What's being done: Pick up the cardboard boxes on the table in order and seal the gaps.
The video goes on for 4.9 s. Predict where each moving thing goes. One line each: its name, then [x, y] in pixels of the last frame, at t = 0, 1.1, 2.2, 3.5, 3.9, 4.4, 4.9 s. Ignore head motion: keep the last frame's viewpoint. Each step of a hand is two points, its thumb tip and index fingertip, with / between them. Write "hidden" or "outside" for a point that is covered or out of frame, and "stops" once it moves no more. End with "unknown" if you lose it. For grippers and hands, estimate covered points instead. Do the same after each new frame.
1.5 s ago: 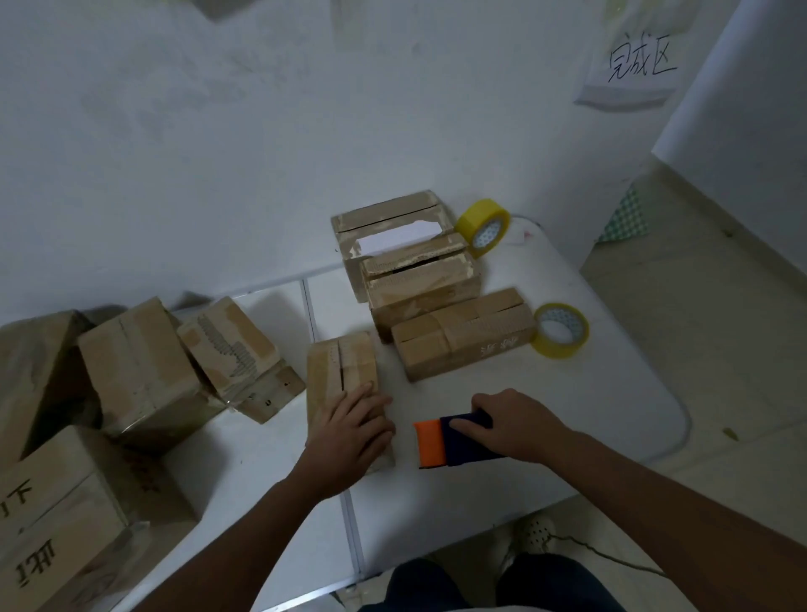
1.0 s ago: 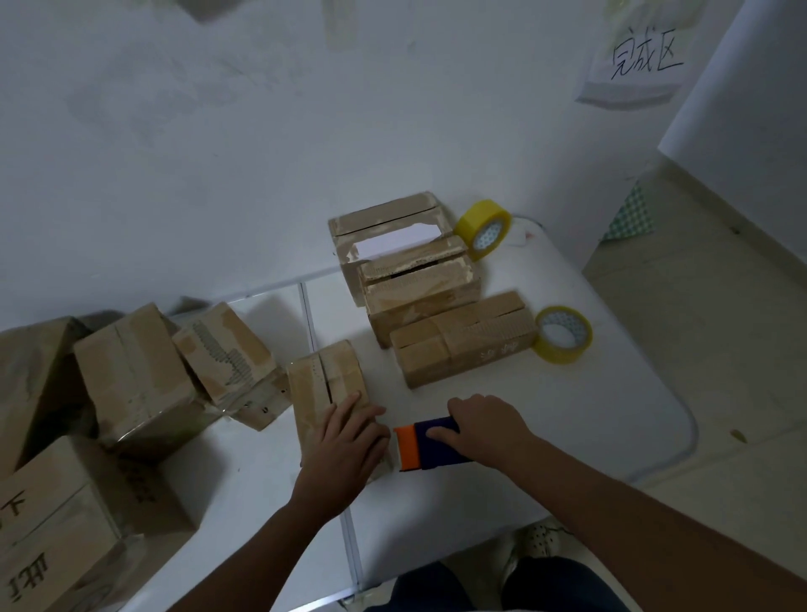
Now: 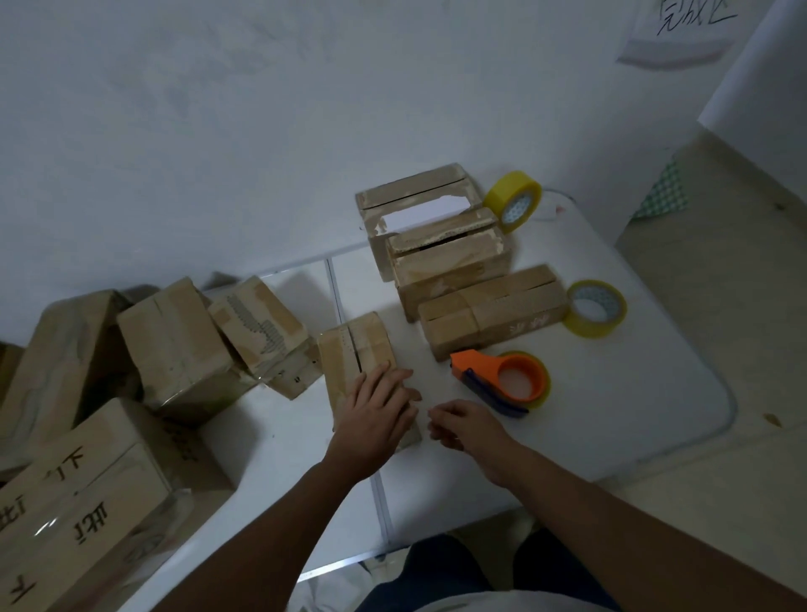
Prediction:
small cardboard box with side label: [363, 376] [362, 376] [362, 374] [385, 376] [386, 372] [392, 376] [394, 375]
left hand: [411, 410]/[412, 397] [409, 442]/[397, 383] [403, 434]/[396, 385] [367, 373]/[372, 356] [328, 437]/[360, 443] [355, 446]/[361, 449] [366, 440]/[373, 438]
right hand: [430, 409]/[426, 420] [428, 404]/[431, 416] [423, 419]/[409, 399] [417, 424]/[414, 387] [376, 437]/[380, 389] [382, 444]/[381, 390] [385, 443]/[381, 389]

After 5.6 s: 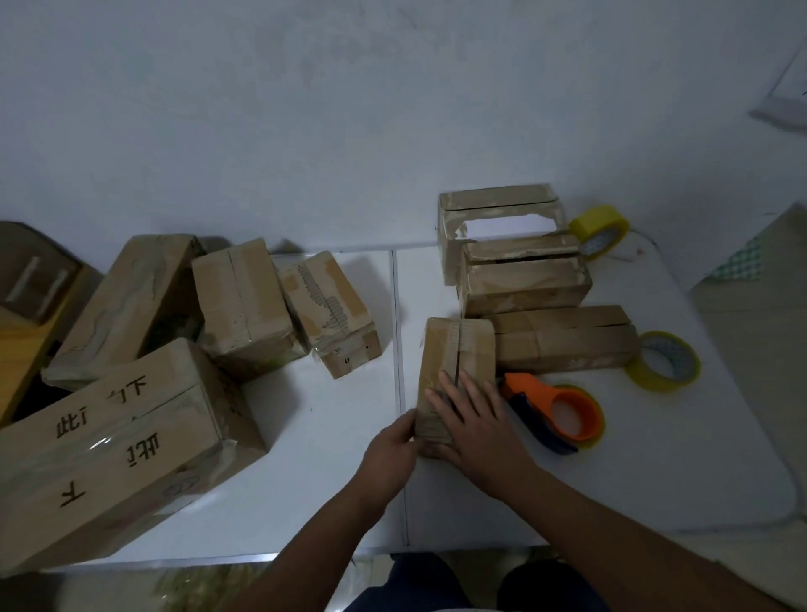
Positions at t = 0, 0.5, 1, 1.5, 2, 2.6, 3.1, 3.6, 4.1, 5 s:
small cardboard box with side label: [455, 381] [451, 384] [462, 392] [423, 360] [419, 351] [338, 358] [324, 356] stops
orange and blue tape dispenser: [554, 410] [554, 410] [554, 410] [554, 410] [554, 410] [554, 410] [553, 410] [557, 405] [627, 390] [547, 402]
long narrow cardboard box: [564, 338] [564, 338] [564, 338] [564, 338] [564, 338] [564, 338] [564, 338] [547, 337] [536, 361] [531, 421]
small cardboard box with torn top strip: [330, 312] [330, 312] [330, 312] [330, 312] [330, 279] [314, 249] stops
left hand: [416, 440]/[430, 412] [423, 450]/[423, 394] [398, 413]/[385, 377] [424, 418]/[422, 364] [331, 316]/[343, 282] [318, 302]/[321, 273] [417, 322]/[436, 295] [496, 362]/[506, 335] [477, 380]/[518, 348] [490, 379]/[506, 391]
right hand: [433, 444]/[436, 394] [429, 447]/[434, 396] [472, 441]/[480, 361] [442, 383]/[456, 351] [428, 344]/[450, 326] [352, 318]/[361, 326] [505, 384]/[515, 381] [578, 413]/[580, 414] [662, 363]/[695, 390] [564, 373]/[577, 394]

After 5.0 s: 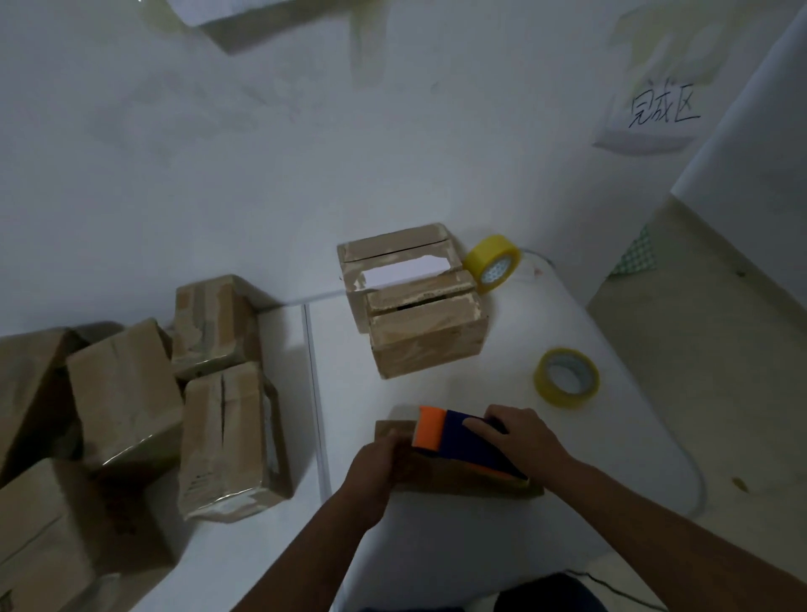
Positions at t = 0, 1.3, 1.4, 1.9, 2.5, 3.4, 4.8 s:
orange and blue tape dispenser: [467, 442] [463, 449] [460, 443] [464, 442] [462, 446] [459, 446] [508, 451]
left hand: [401, 433]/[419, 443] [412, 444]/[419, 443] [409, 437]/[417, 433] [364, 425]/[372, 425] [356, 441]/[358, 439] [361, 454]/[362, 446] [402, 478]/[405, 410]
right hand: [468, 416]/[487, 433] [465, 420]/[482, 437] [462, 417]/[482, 434] [460, 419]/[485, 428] [446, 424]/[476, 424] [440, 418]/[473, 426] [492, 426]/[537, 438]

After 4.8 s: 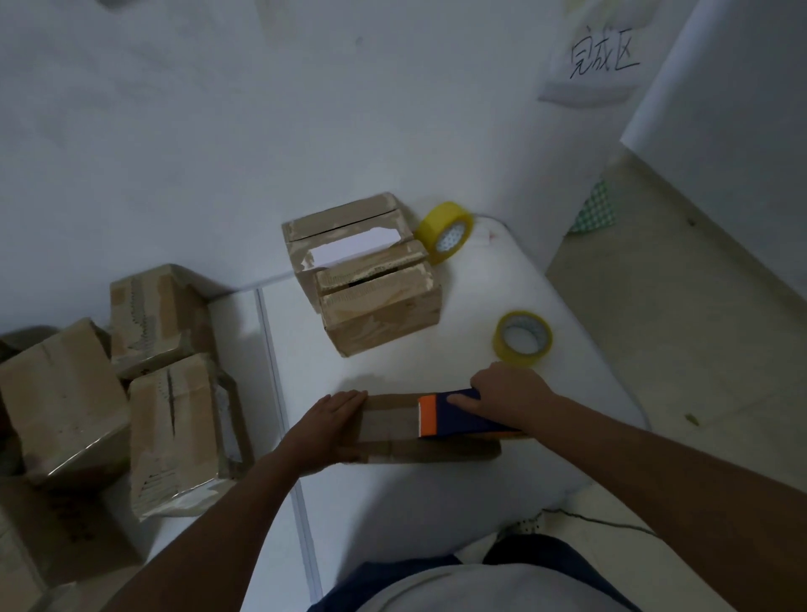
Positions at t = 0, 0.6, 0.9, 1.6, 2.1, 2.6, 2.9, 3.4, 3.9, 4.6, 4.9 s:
orange and blue tape dispenser: [467, 415] [432, 425] [430, 425] [492, 425] [447, 423] [491, 438] [485, 438] [487, 441] [501, 443] [489, 446] [486, 444]
long narrow cardboard box: [415, 429] [393, 433] [393, 434] [391, 432] [359, 419] [358, 419] [360, 419] [359, 419] [361, 420] [362, 418] [359, 412]
left hand: [366, 453]/[364, 386] [355, 450]/[349, 389] [373, 420]/[371, 395] [371, 427]/[367, 391] [374, 411]/[366, 377] [375, 418]/[362, 379] [386, 410]/[380, 376] [415, 443]/[404, 389] [414, 434]/[397, 400] [435, 428]/[409, 402] [436, 457]/[413, 393]
right hand: [446, 394]/[489, 400] [416, 398]/[454, 410] [418, 398]/[454, 410] [474, 402]/[516, 412] [435, 399]/[476, 412] [482, 417]/[519, 432] [475, 417]/[509, 433] [479, 420]/[512, 437] [498, 423]/[532, 438] [473, 419]/[476, 419] [470, 406]/[492, 425]

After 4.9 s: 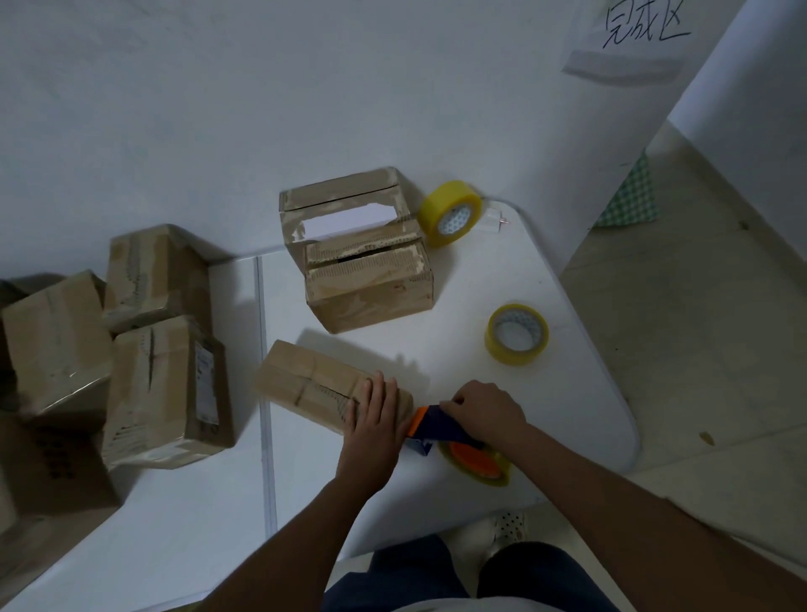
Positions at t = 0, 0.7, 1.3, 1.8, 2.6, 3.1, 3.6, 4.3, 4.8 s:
orange and blue tape dispenser: [456, 439] [432, 379] [434, 388] [433, 381] [426, 426] [413, 428] [403, 435] [400, 424] [399, 417]
long narrow cardboard box: [332, 391] [313, 374] [309, 378] [297, 381] stops
left hand: [406, 445]/[389, 378] [352, 466]/[351, 389] [344, 465]/[341, 397] [328, 461]/[331, 405] [363, 402]/[379, 413] [359, 419]/[370, 421] [335, 430]/[344, 430] [275, 465]/[279, 470] [286, 460]/[289, 473]
right hand: [445, 399]/[465, 421] [421, 404]/[419, 380] [367, 443]/[363, 456] [413, 401]/[434, 399] [447, 402]/[444, 417] [424, 403]/[431, 416] [392, 415]/[417, 420] [385, 407]/[416, 406] [379, 401]/[410, 395]

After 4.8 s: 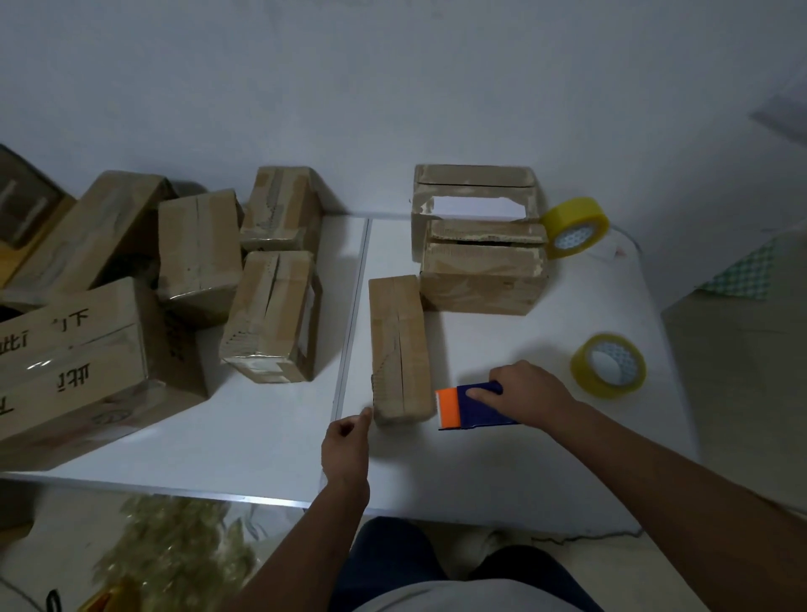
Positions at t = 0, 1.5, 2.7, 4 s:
orange and blue tape dispenser: [480, 405] [436, 425] [471, 441] [483, 390]
long narrow cardboard box: [401, 350] [380, 343] [386, 339] [371, 342]
left hand: [365, 408]/[362, 421] [341, 397]/[363, 357] [399, 397]/[409, 370] [408, 402]/[414, 385]
right hand: [468, 384]/[495, 388] [432, 407]/[463, 414] [465, 421]/[491, 424] [484, 401]/[476, 392]

